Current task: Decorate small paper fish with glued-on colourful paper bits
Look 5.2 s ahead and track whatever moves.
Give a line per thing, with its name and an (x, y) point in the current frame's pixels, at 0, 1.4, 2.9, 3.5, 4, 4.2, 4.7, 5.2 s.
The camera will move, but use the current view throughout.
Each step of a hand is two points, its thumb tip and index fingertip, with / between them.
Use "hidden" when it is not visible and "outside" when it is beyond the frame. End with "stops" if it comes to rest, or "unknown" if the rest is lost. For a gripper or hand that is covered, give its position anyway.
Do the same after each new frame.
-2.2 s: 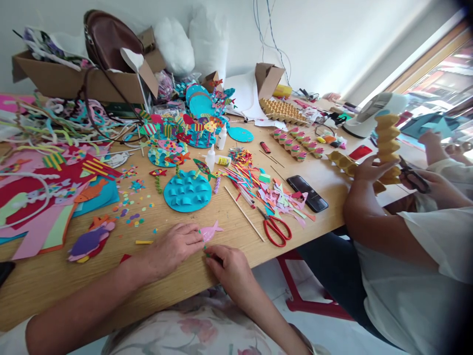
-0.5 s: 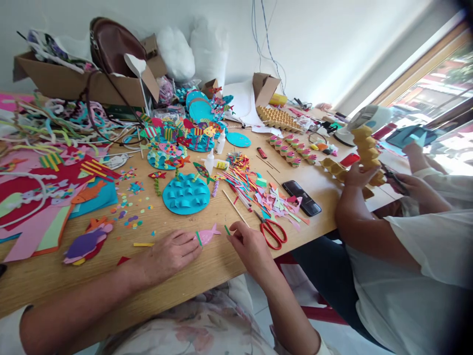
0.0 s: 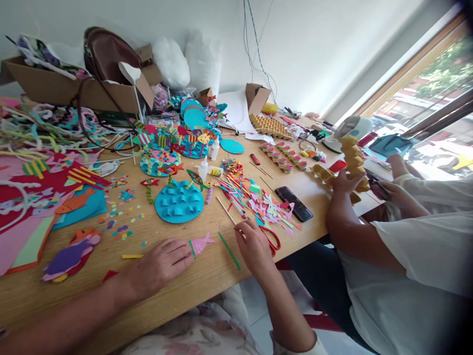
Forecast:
yellow paper strip: hidden hidden hidden hidden hidden hidden (250, 176) (222, 250)
left hand: (184, 261)/(195, 260) (180, 248)/(195, 247) (170, 242)/(185, 237) (171, 240)/(185, 236) (172, 241)/(185, 238) (171, 241)/(185, 237) (171, 236)/(183, 233) (202, 219)/(201, 223)
right hand: (237, 230)/(233, 232) (227, 178)/(228, 175) unknown

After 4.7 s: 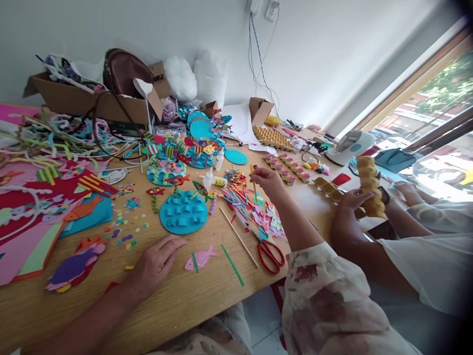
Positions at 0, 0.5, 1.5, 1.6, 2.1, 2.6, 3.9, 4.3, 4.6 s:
yellow paper strip: (255, 189) (227, 266) (207, 254) (207, 255) (208, 274) (208, 278) (201, 268) stops
left hand: (176, 249)/(188, 246) (208, 232)/(206, 236) (201, 236)/(197, 240) (202, 237)/(197, 241) (202, 241)/(197, 243) (197, 244)/(196, 249) (196, 248)/(194, 255) stops
right hand: (249, 177)/(251, 180) (210, 244)/(213, 250) (210, 270)/(215, 269) (210, 271)/(214, 269) (212, 278)/(208, 270) (211, 281)/(201, 277) (206, 283)/(196, 279) stops

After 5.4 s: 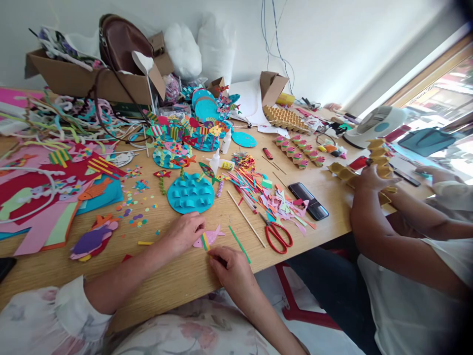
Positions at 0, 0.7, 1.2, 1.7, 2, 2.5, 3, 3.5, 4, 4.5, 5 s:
green paper strip: (239, 244) (239, 244) (239, 244) (239, 244) (239, 244) (239, 244) (239, 244) (239, 244) (238, 236) (228, 246) (219, 245)
yellow paper strip: (208, 247) (210, 250) (210, 251) (211, 253) (211, 256) (224, 255) (242, 236) (247, 237) stops
left hand: (202, 227)/(202, 234) (202, 232)/(206, 235) (207, 252)/(211, 250) (204, 252)/(211, 248) (203, 251)/(209, 249) (201, 253)/(209, 250) (201, 253)/(208, 252) (201, 253)/(206, 254) (191, 224)/(203, 221) (219, 230)/(216, 231) (215, 227)/(209, 232)
right hand: (214, 261)/(204, 256) (214, 261)/(204, 259) (215, 260)/(205, 260) (216, 260)/(206, 264) (215, 261)/(205, 261) (231, 255)/(221, 252) (250, 234)/(243, 236) (245, 246)/(243, 246) (248, 244)/(244, 247) (231, 250)/(230, 254) (219, 259)/(218, 255)

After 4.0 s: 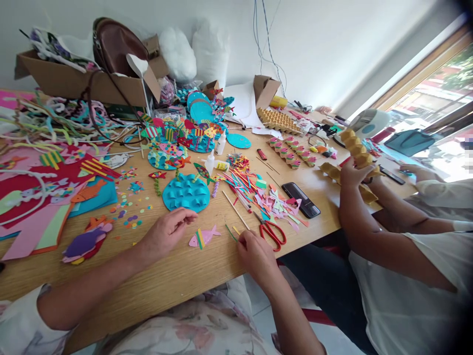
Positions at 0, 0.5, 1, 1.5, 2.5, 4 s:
green paper strip: (232, 234) (220, 242) (212, 242) (207, 245) stops
left hand: (186, 223)/(198, 221) (214, 228)/(211, 230) (210, 226)/(204, 231) (200, 226)/(201, 231) stops
right hand: (242, 242)/(239, 245) (225, 248)/(225, 252) (214, 258)/(213, 253) (212, 259)/(206, 254) stops

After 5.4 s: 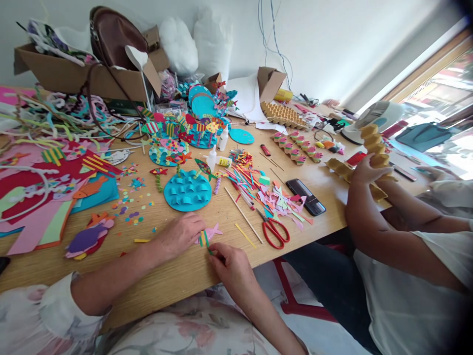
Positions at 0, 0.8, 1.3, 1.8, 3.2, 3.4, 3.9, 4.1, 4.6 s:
green paper strip: (208, 243) (207, 244) (207, 244) (207, 244) (208, 250) (209, 259) (207, 248) (207, 248) (209, 255)
left hand: (201, 233)/(202, 236) (198, 239)/(203, 241) (196, 233)/(203, 237) (202, 229)/(210, 232) (200, 248)/(205, 247) stops
right hand: (212, 257)/(205, 254) (211, 259)/(204, 254) (211, 261)/(204, 255) (210, 260)/(204, 254) (211, 261)/(205, 257) (218, 264)/(208, 260) (211, 271)/(212, 273) (211, 271)/(212, 273) (218, 264)/(217, 264)

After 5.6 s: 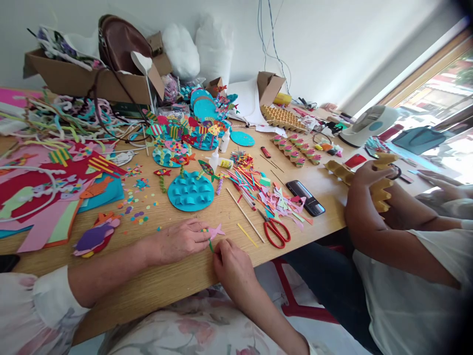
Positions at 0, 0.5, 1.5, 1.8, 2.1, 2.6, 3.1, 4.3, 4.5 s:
green paper strip: (211, 248) (215, 244) hidden hidden hidden (232, 247) stops
yellow paper strip: (247, 235) (247, 235) (247, 235) (247, 235) (247, 235) (247, 235) (246, 234) (235, 227) (230, 237)
left hand: (205, 247)/(211, 246) (204, 246)/(209, 246) (203, 247)/(208, 245) (203, 250)/(208, 248) (201, 258)/(204, 257) (188, 239)/(202, 243) (183, 236)/(200, 236) (224, 227)/(225, 225) (227, 231)/(225, 236)
right hand: (220, 255)/(215, 256) (225, 248)/(218, 251) (215, 232)/(207, 236) (214, 230)/(206, 235) (222, 224)/(213, 223) (253, 220)/(253, 224) (253, 230)/(251, 232) (241, 236)/(239, 241) (232, 241)/(231, 246)

